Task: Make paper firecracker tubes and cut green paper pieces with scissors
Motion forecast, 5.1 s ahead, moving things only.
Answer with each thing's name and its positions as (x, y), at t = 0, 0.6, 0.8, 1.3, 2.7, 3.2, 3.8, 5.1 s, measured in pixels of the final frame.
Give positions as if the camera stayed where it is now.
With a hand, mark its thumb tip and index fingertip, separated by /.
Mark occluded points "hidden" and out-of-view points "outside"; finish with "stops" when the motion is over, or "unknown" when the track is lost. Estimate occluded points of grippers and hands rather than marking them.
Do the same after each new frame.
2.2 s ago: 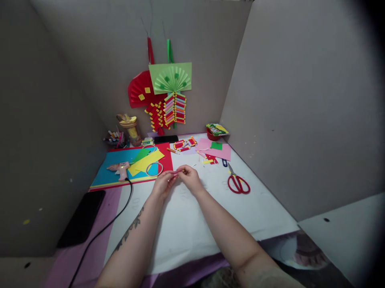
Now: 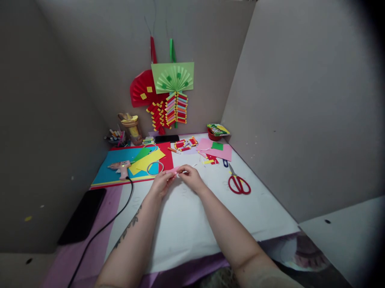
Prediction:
left hand: (175, 173)/(174, 173) (177, 173)/(176, 173) (177, 173)/(176, 173) (181, 174)/(180, 174) (180, 175)/(179, 173) (173, 169)/(168, 164) (175, 172)/(175, 172) (180, 177)/(180, 178)
right hand: (180, 174)/(178, 173) (181, 173)/(179, 171) (180, 172)/(179, 171) (181, 170)/(182, 165) (181, 171)/(183, 171) (177, 174)/(177, 175) (175, 188)/(174, 163) (178, 186)/(170, 167)

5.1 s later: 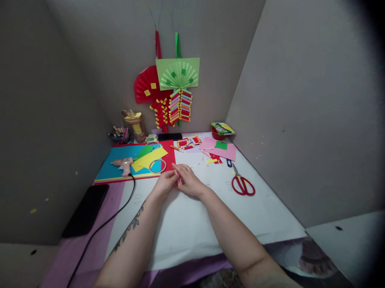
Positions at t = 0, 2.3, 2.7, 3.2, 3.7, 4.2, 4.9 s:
pink hot glue gun: (125, 164) (179, 148) (188, 168) (186, 170) stops
right hand: (180, 184)/(172, 165) (177, 146)/(173, 157) (182, 175)/(182, 174) (183, 178)/(180, 173) (182, 178)/(180, 170) (183, 177)/(180, 172) (183, 178)/(181, 174)

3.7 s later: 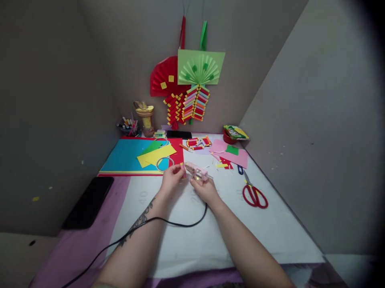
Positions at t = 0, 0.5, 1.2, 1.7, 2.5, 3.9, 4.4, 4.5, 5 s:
pink paper firecracker tube: (183, 170) (184, 169) (183, 169) (181, 169) (178, 165) (172, 164) hidden hidden hidden
pink hot glue gun: (197, 173) (198, 172) (197, 173) (196, 174) (194, 174) (193, 176) (177, 162) (149, 157) (121, 161)
left hand: (187, 169)/(186, 167) (187, 169)/(186, 167) (185, 168)/(186, 166) (184, 166)/(185, 166) (180, 165)/(180, 163) (173, 162)/(172, 162) unknown
right hand: (192, 180)/(189, 171) (193, 179)/(190, 173) (192, 181)/(190, 175) (192, 181)/(190, 179) (191, 183)/(188, 179) (190, 185)/(190, 189) (172, 175)/(169, 169) (146, 169)/(147, 167) (129, 167)/(126, 166)

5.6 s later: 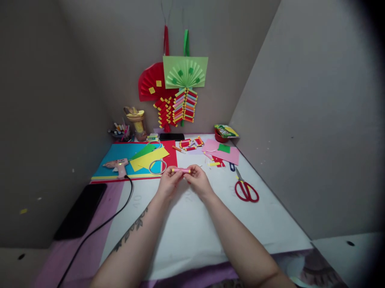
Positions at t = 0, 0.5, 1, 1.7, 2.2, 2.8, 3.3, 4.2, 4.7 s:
pink paper firecracker tube: (182, 170) (183, 171) (183, 172) (184, 171) (185, 171) (186, 172) (186, 172) (178, 172) (185, 181)
left hand: (182, 171)/(178, 171) (184, 172)/(180, 172) (184, 171)/(181, 173) (181, 170)/(180, 169) (181, 170)/(179, 168) (181, 171)/(179, 169) (182, 171)/(180, 170) (178, 168)/(177, 170) (186, 175)/(187, 177)

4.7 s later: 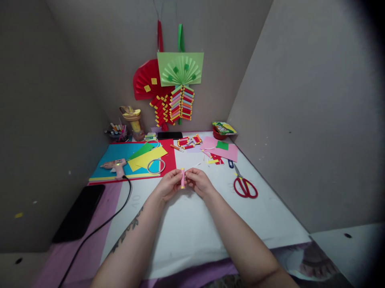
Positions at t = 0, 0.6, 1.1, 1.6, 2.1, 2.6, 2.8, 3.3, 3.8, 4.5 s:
right hand: (185, 173)/(186, 176) (185, 174)/(186, 177) (185, 173)/(186, 176) (185, 173)/(186, 176) (184, 172)/(186, 176) (183, 174)/(185, 177) (183, 175)/(185, 177) (182, 177)/(184, 177) stops

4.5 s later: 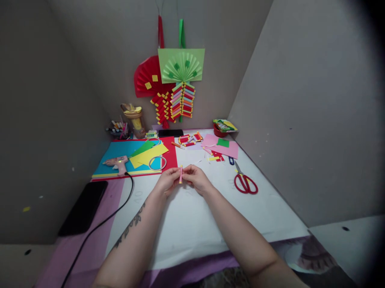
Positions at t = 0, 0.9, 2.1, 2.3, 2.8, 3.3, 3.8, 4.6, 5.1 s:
pink paper firecracker tube: (181, 175) (179, 172) (179, 168) (179, 168) (179, 168) (180, 168) (175, 166) stops
left hand: (184, 171)/(183, 172) (181, 168)/(179, 166) (183, 171)/(183, 168) (183, 171)/(182, 168) (183, 170)/(181, 167) (184, 170)/(183, 167) (178, 165)/(176, 164) (178, 166)/(176, 163) (181, 167)/(178, 168)
right hand: (181, 175)/(184, 172) (178, 177)/(179, 179) (179, 176)/(183, 179) (179, 176)/(183, 179) (178, 178)/(181, 178) (179, 180)/(180, 179) (181, 175)/(181, 176) (183, 172)/(182, 171) (183, 174)/(180, 175)

